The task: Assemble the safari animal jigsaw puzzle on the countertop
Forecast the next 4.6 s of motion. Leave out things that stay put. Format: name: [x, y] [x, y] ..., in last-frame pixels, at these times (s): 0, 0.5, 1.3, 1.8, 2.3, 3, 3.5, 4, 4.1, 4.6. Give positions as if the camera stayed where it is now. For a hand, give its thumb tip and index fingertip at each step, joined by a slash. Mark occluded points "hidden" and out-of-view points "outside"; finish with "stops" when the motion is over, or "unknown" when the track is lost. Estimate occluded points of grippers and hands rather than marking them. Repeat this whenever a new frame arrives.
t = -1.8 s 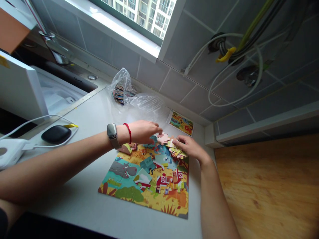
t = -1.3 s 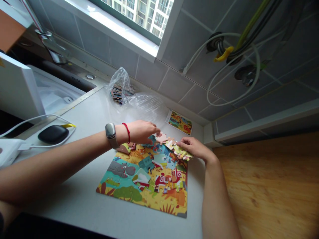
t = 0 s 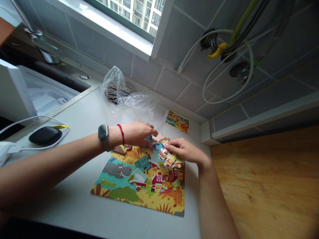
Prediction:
left hand: [148, 144]/[156, 137] [149, 144]/[155, 137] [162, 152]/[164, 148] [138, 171]/[130, 163] [141, 155]/[141, 148] [153, 157]/[164, 142] [152, 156]/[161, 143] unknown
right hand: [164, 147]/[172, 155] [160, 145]/[162, 153] [163, 148]/[168, 155] [163, 155]/[167, 159] [162, 149]/[160, 148] [161, 146]/[171, 155] [169, 145]/[180, 154] [178, 152]/[181, 154] [178, 152]/[183, 152] [181, 155]/[185, 157]

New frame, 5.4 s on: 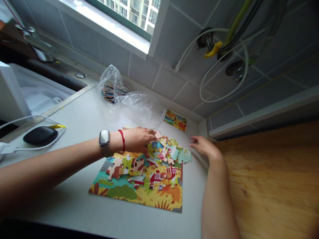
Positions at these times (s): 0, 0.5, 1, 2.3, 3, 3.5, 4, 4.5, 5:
multicoloured puzzle piece: hidden hidden hidden [155, 132] [174, 137] [174, 135] [175, 136] [176, 136] [178, 137]
teal-backed puzzle piece: [142, 138] [142, 138] hidden [142, 149] [142, 149] [146, 141] [147, 134] hidden hidden
left hand: [145, 151]/[156, 141] [126, 146]/[139, 132] unknown
right hand: [188, 145]/[188, 141] [168, 149]/[167, 140] [159, 149]/[156, 137] [156, 133]/[155, 129] [176, 132]/[177, 130] [176, 129]/[175, 126] [164, 133]/[161, 131] [160, 139]/[156, 136] [159, 153]/[154, 147]

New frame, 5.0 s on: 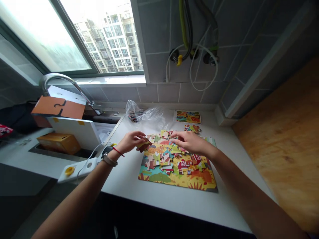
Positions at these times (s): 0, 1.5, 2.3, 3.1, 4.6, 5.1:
mint and white cloud puzzle piece: [194, 144] [194, 144] [195, 143] [185, 158] [188, 151] [190, 145]
red roof puzzle piece: [167, 168] [172, 155] [170, 155] hidden [159, 151] [159, 151]
brown and green puzzle piece: [144, 144] [139, 150] stops
left hand: [148, 140]/[145, 138] [169, 163]/[170, 151] [167, 158]/[171, 155] [171, 174]/[175, 171] [170, 170]/[172, 171] [170, 171]/[171, 172]
right hand: [172, 141]/[170, 140] [172, 166]/[179, 173] [189, 145]/[194, 138] [183, 150]/[177, 151] [187, 146]/[186, 146] [190, 140]/[191, 141]

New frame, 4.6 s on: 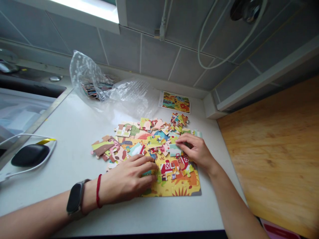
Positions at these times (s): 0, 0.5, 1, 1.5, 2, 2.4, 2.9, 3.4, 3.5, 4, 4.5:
mint and white cloud puzzle piece: [175, 150] [181, 143] [181, 148] [168, 199] [187, 155] [188, 143] [190, 138] [184, 144] [185, 144] hidden hidden
left hand: [152, 180]/[154, 180] [152, 182]/[153, 181] [161, 183]/[153, 183] [186, 143]/[191, 139] [178, 156]/[177, 150] [180, 157]/[183, 147] [168, 160]/[176, 151] [166, 153]/[165, 156] [166, 154]/[166, 156] [158, 148]/[161, 144] [150, 151]/[155, 143]
right hand: [176, 144]/[174, 144] [183, 138]/[182, 138] [180, 139]/[177, 137] [163, 178]/[150, 160] [188, 141]/[181, 136] [191, 131]/[187, 128] [194, 129]/[190, 126] [186, 138]/[184, 133] [183, 142]/[182, 136] [165, 159]/[165, 146] [166, 162]/[167, 154]

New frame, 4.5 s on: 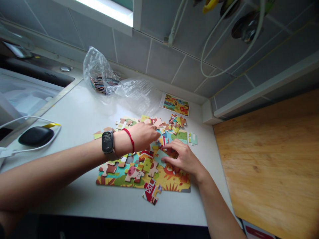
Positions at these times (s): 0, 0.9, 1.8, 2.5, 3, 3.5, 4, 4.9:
light blue puzzle piece with red stripe: [163, 142] [165, 149] [164, 156] stops
left hand: [147, 147]/[152, 140] [145, 139]/[151, 138] [141, 123]/[150, 120] unknown
right hand: [161, 158]/[163, 151] [162, 150]/[157, 145] [168, 144]/[164, 139] [177, 133]/[180, 123] [171, 139]/[169, 129] [173, 137]/[171, 131] [174, 137]/[172, 130] [176, 134]/[175, 128]

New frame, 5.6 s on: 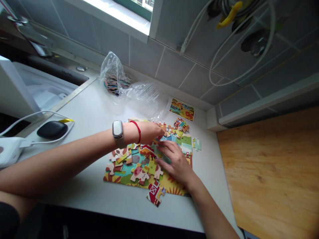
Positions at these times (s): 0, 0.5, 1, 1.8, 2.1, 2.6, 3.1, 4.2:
red roof puzzle piece: [148, 149] [151, 148] [154, 149] [156, 148] [154, 147] [154, 144] [156, 143] [157, 144]
light blue puzzle piece with red stripe: [166, 154] [161, 146] [162, 145] [161, 146] hidden hidden hidden hidden
left hand: [149, 141]/[157, 141] [150, 152]/[154, 145] [149, 152]/[151, 151] [147, 150]/[151, 148] [136, 143]/[145, 137] [127, 139]/[137, 138] [138, 145]/[142, 139] [135, 145]/[145, 148]
right hand: [157, 159]/[154, 148] [160, 156]/[158, 146] [162, 156]/[161, 149] [161, 158]/[157, 152] [161, 154]/[157, 151] [157, 150]/[154, 144] [157, 147]/[153, 144] [157, 148]/[154, 146]

